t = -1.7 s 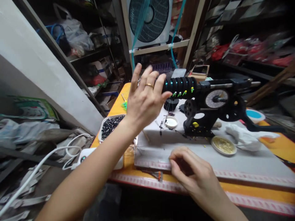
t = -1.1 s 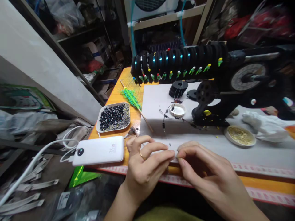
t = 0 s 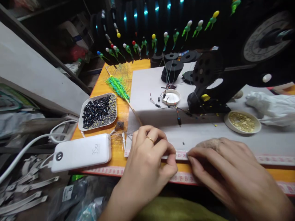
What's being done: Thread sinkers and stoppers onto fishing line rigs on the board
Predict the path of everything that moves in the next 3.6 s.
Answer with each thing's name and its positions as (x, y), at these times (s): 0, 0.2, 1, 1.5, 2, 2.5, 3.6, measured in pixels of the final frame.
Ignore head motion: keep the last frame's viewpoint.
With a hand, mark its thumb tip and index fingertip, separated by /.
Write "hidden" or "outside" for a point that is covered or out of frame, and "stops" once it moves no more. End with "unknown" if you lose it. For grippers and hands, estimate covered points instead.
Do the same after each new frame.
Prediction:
fishing line rig with black sinker and stoppers: (179, 121) (179, 121) (179, 121) (179, 121) (179, 121) (179, 121) (184, 134)
left hand: (168, 151)/(171, 155) (169, 152)/(172, 157) (169, 151)/(173, 156) (168, 151)/(173, 156) (169, 151)/(172, 156) (201, 182)/(212, 200) (243, 183)/(234, 187)
right hand: (193, 160)/(191, 158) (192, 162)/(192, 157) (208, 164)/(208, 160) (211, 163)/(209, 161) (211, 163)/(208, 159) (214, 174)/(209, 170) (223, 212)/(207, 207)

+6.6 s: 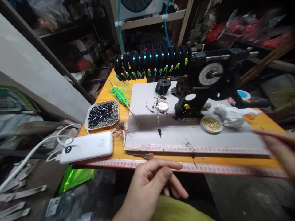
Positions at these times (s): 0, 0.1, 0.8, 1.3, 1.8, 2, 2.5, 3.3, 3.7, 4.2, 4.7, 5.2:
fishing line rig with black sinker and stoppers: (159, 131) (162, 132) (153, 132) (156, 130) (156, 135) (153, 134) (149, 150) (149, 180) (151, 124) (148, 124) (148, 151) (145, 160)
left hand: (173, 166)/(182, 171) (173, 167)/(183, 171) (143, 157)/(151, 161) (166, 182)/(171, 201) (160, 178)/(175, 199) (162, 158)/(155, 134) (146, 149)/(162, 173) (147, 164)/(165, 193) (139, 142)/(153, 130) (147, 119)/(156, 132) (145, 148)/(161, 166) (143, 159)/(159, 175)

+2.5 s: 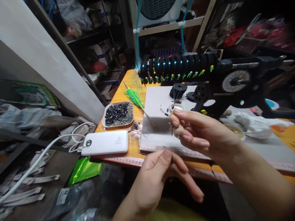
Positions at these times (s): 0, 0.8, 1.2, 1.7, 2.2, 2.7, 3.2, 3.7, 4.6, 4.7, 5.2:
fishing line rig with black sinker and stoppers: (172, 150) (172, 179) (175, 126) (174, 125) (171, 151) (168, 160) (168, 164) (169, 170) (185, 114) (185, 121) (179, 153)
left hand: (167, 149)/(185, 174) (166, 165)/(188, 194) (163, 142)/(175, 131) (173, 120)/(180, 134) (167, 149)/(183, 168) (163, 159)/(182, 175) (162, 164)/(180, 180) (164, 168)/(183, 188) (186, 115)/(188, 109) (185, 119)/(186, 128) (181, 154)/(180, 165)
right hand: (172, 113)/(176, 126) (176, 112)/(177, 124) (174, 117)/(162, 125) (177, 96)/(176, 113) (176, 93)/(194, 108) (176, 94)/(193, 109) (176, 94)/(192, 110) (178, 93)/(194, 110) (183, 97)/(180, 118) (184, 96)/(186, 114) (180, 94)/(194, 107)

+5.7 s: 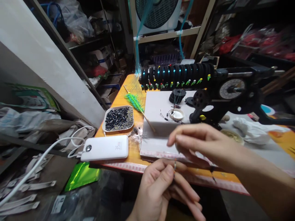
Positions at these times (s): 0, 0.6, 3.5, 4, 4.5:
fishing line rig with black sinker and stoppers: (175, 167) (172, 167) hidden hidden (189, 160)
left hand: (169, 163)/(184, 170) (161, 167)/(168, 172) (129, 125)/(126, 128) (129, 125)/(125, 128) (170, 164)/(169, 163)
right hand: (172, 139)/(169, 146) (174, 153)/(175, 161) unknown

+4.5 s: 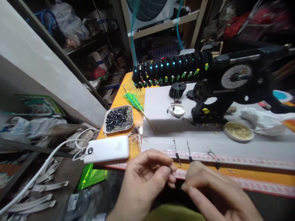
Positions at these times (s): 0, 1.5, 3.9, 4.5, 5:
fishing line rig with black sinker and stoppers: (190, 159) (183, 154) (184, 148) (184, 149) (181, 149)
small metal swivel: (174, 171) (183, 187) hidden hidden hidden
tiny brass fitting: hidden hidden hidden (225, 164) (204, 186)
left hand: (168, 165)/(168, 163) (183, 186)/(174, 170) (185, 178)/(182, 182) (203, 184)/(193, 179) (211, 193)/(189, 176)
right hand: (185, 185)/(188, 199) (190, 189)/(196, 207) (233, 130)/(232, 131) (231, 166)/(228, 171) (211, 187)/(208, 199)

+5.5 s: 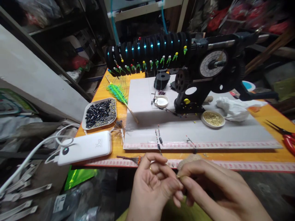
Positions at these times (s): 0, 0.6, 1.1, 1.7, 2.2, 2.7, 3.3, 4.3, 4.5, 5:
fishing line rig with black sinker and stoppers: (161, 141) (161, 140) (161, 141) (161, 141) (160, 140) (163, 144) (163, 147) (165, 145) (165, 147) (167, 147)
tiny brass fitting: (178, 177) (179, 177) (180, 188) hidden hidden hidden (176, 176) (177, 180) (179, 179) (181, 179)
left hand: (181, 178)/(165, 164) (184, 182)/(166, 167) (185, 191)/(164, 169) (194, 199)/(189, 188) (178, 198)/(192, 194) (172, 185)/(184, 183) (176, 175)/(161, 166) (175, 180)/(163, 181) (175, 185)/(171, 195) (171, 190)/(157, 167)
right hand: (183, 179)/(182, 187) (182, 178)/(181, 187) (193, 190)/(181, 181) (192, 190)/(190, 196) outside (195, 203)/(197, 211) (181, 179)/(190, 181) (180, 177)/(189, 179) (177, 186)/(188, 179) (181, 173)/(192, 175)

